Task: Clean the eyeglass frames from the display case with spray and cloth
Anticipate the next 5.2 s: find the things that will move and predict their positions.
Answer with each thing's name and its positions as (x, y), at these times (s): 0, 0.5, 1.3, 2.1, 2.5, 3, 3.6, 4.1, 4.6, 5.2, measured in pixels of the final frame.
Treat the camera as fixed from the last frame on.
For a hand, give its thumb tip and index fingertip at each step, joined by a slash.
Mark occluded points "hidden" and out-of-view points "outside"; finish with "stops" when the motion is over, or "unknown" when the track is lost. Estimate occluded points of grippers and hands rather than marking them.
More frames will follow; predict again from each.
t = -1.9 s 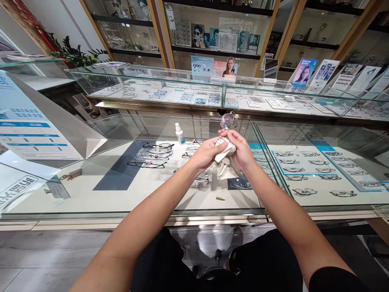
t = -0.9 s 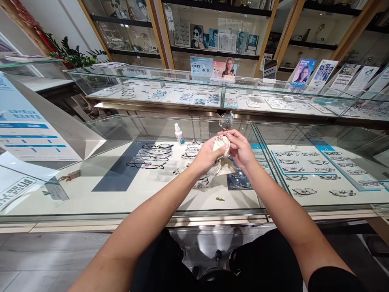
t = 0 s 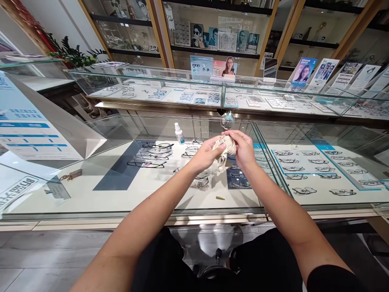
thin metal-rimmed eyeglasses: (227, 131) (225, 133) (228, 129) (218, 137) (217, 138) (216, 139) (215, 139) (218, 138) stops
cream cleaning cloth: (224, 152) (219, 152) (219, 150) (216, 146) (216, 147) (214, 146) (212, 146) (216, 144) stops
left hand: (231, 145)/(231, 142) (226, 135)/(228, 140) (219, 129)/(222, 142) (217, 130)/(221, 134) (222, 138)/(219, 133) (220, 137)/(212, 130) (215, 130)/(208, 127) (221, 136)/(218, 135) (224, 137)/(216, 134) (226, 141)/(218, 136)
right hand: (228, 131)/(225, 134) (226, 134)/(221, 136) (228, 130)/(227, 133) (220, 140)/(221, 143) (218, 141)/(219, 146) (213, 146)/(219, 150) (217, 143)/(220, 148) (220, 142)/(223, 146) stops

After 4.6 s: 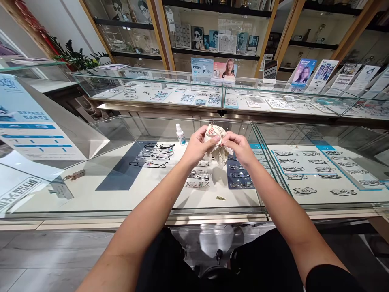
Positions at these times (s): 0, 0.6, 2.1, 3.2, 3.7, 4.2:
thin metal-rimmed eyeglasses: (219, 138) (218, 140) (221, 138) (236, 128) (235, 131) (263, 117)
left hand: (224, 137)/(216, 135) (226, 141)/(218, 136) (220, 134)/(218, 135) (205, 121)/(213, 126) (221, 134)/(228, 136) unknown
right hand: (220, 141)/(223, 146) (218, 143)/(223, 149) (222, 139)/(224, 145) (238, 125)/(237, 129) (224, 136)/(225, 143) (247, 124)/(244, 133)

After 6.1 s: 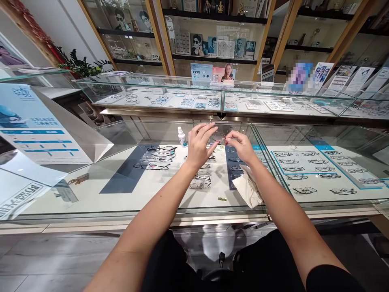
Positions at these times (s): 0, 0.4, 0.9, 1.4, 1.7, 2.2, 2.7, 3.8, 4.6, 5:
thin metal-rimmed eyeglasses: (221, 135) (222, 132) (218, 128) stops
left hand: (219, 140)/(217, 127) (219, 139)/(213, 126) (216, 136)/(203, 121) (216, 135)/(202, 123) (216, 135)/(201, 121) (217, 137)/(203, 123) (216, 138)/(199, 121) (215, 136)/(197, 125) stops
right hand: (227, 139)/(227, 145) (229, 136)/(230, 128) (227, 138)/(235, 124) (229, 137)/(234, 124) (228, 136)/(234, 124) (228, 137)/(233, 125) (227, 136)/(236, 124) stops

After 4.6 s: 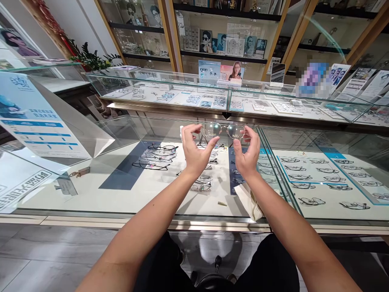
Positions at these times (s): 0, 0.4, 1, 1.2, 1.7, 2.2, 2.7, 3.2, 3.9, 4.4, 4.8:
right hand: (235, 141)/(244, 127) (236, 141)/(243, 127) (235, 142)/(245, 125) (235, 141)/(245, 125) (235, 142)/(245, 126) (233, 143)/(244, 127) (241, 140)/(245, 124) (250, 136)/(242, 129) (249, 134)/(239, 132) stops

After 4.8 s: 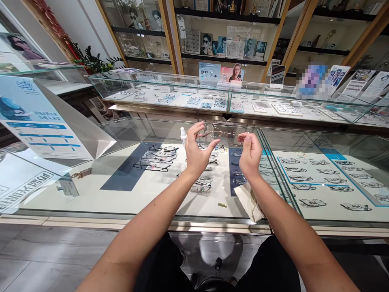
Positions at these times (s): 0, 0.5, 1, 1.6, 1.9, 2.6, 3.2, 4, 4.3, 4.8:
thin metal-rimmed eyeglasses: (221, 132) (222, 132) (222, 134) (221, 135) (221, 139) (224, 140) (221, 138) (199, 175) (199, 179) (200, 179)
left hand: (219, 141)/(203, 127) (219, 140)/(203, 126) (219, 140)/(202, 127) (218, 140)/(203, 126) (225, 146)/(214, 129) (220, 142)/(217, 139) (223, 140)/(219, 143) (200, 165)/(200, 167) (198, 169)/(200, 172) (198, 171)/(200, 173)
right hand: (249, 136)/(239, 137) (247, 136)/(239, 137) (245, 135)/(239, 140) (239, 136)/(238, 135) (229, 141)/(229, 145) (229, 141)/(228, 144) (230, 144)/(226, 143) (236, 138)/(235, 142) (233, 141)/(234, 145) (234, 144)/(236, 145)

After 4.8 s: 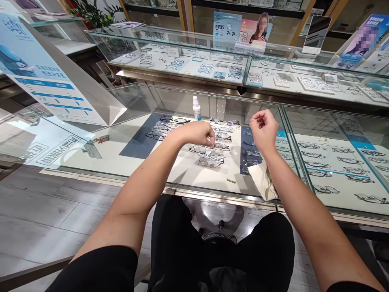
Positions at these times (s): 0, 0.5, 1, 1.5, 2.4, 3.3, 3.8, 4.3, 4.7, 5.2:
thin metal-rimmed eyeglasses: (211, 154) (211, 150) (210, 148) (228, 110) (242, 111) (243, 114) (241, 109) (243, 112) (244, 116) (237, 111)
left hand: (209, 146)/(211, 148) (213, 135)/(214, 135) (214, 135)/(214, 138) (225, 114)/(219, 116) (244, 113)/(235, 116) (247, 118)/(239, 121) (242, 113)/(234, 118) (247, 117)/(237, 121) (248, 120)/(240, 124) (240, 109)/(231, 114)
right hand: (253, 120)/(254, 121) (256, 121)/(256, 120) (252, 115)/(250, 118) (253, 112)/(249, 117) (242, 120)/(241, 124) (247, 122)/(249, 124) (260, 113)/(266, 106) (251, 114)/(257, 108) (252, 116)/(259, 112) (260, 119)/(261, 111)

